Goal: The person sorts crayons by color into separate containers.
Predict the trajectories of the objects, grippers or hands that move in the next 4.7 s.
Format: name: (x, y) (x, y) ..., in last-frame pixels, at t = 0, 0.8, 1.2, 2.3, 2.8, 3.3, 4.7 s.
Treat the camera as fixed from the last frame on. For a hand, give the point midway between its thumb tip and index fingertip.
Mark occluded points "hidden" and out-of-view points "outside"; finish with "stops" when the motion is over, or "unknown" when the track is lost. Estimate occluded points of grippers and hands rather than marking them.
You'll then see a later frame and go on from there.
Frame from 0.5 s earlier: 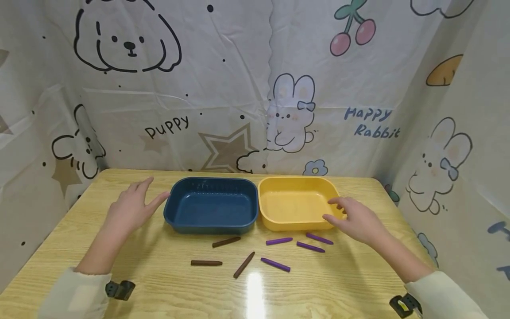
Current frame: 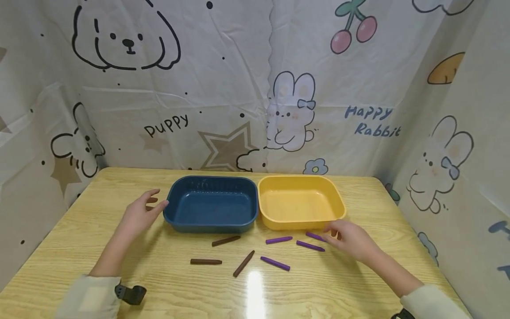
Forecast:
purple crayon: (317, 237) (316, 236) (318, 237) (292, 216) (276, 208) (263, 205) (224, 201)
right hand: (321, 234) (317, 238) (317, 238) (292, 219) (277, 210) (265, 208) (227, 201)

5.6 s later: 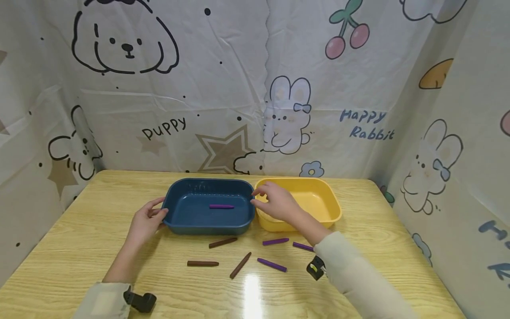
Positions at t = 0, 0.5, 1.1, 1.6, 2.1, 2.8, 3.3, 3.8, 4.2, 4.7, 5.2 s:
purple crayon: (306, 247) (306, 247) (306, 247) (306, 247) (306, 247) (304, 248) (303, 242) (290, 232) (277, 223) (259, 216) (242, 215)
right hand: (252, 199) (271, 208) (292, 231) (305, 244) (307, 245) (304, 246) (301, 242) (291, 234) (278, 225) (260, 218) (246, 217)

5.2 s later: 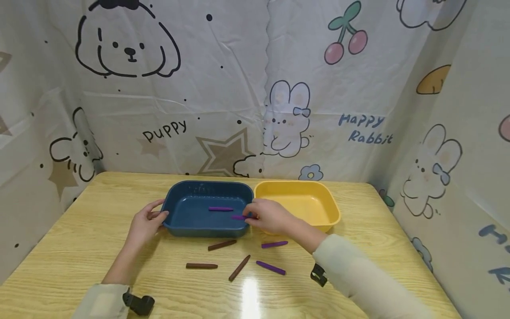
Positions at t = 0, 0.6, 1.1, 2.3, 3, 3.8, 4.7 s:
purple crayon: (241, 217) (231, 213) (228, 223) stops
right hand: (245, 219) (234, 214) (225, 207) (247, 222) (262, 235) (268, 259) (269, 265)

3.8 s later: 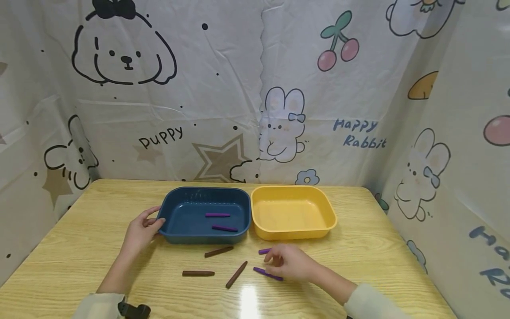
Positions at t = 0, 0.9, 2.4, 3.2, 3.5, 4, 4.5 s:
purple crayon: (268, 274) (265, 272) (239, 217) (225, 208) (221, 209) (220, 220) (220, 220)
right hand: (265, 264) (266, 270) (239, 218) (226, 209) (223, 209) (220, 208) (228, 211)

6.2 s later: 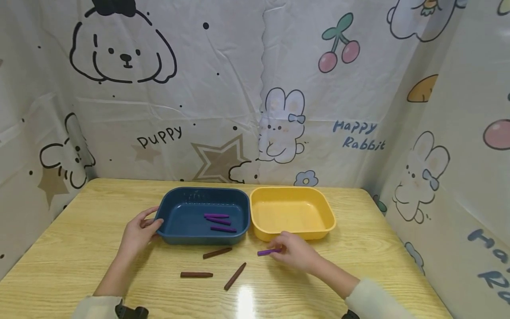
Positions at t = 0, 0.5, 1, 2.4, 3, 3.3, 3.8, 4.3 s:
purple crayon: (269, 252) (269, 252) (270, 253) (267, 244) (260, 230) (255, 221) (244, 210) (231, 203)
right hand: (268, 250) (270, 251) (270, 252) (267, 244) (261, 230) (255, 223) (245, 211) (234, 204)

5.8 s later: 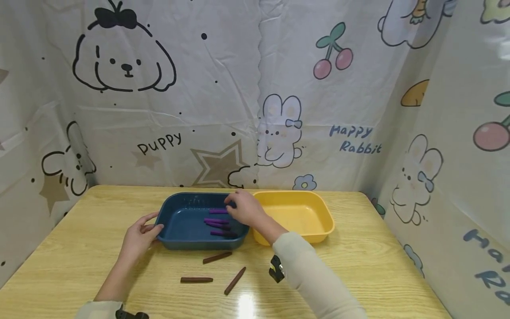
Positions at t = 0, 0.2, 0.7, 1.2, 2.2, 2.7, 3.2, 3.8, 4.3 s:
left hand: (163, 216) (164, 216) (164, 216) (164, 217) (161, 217) (169, 219) (199, 239) (212, 275) (200, 279)
right hand: (227, 204) (231, 204) (244, 199) (268, 195) (327, 202) (326, 209) stops

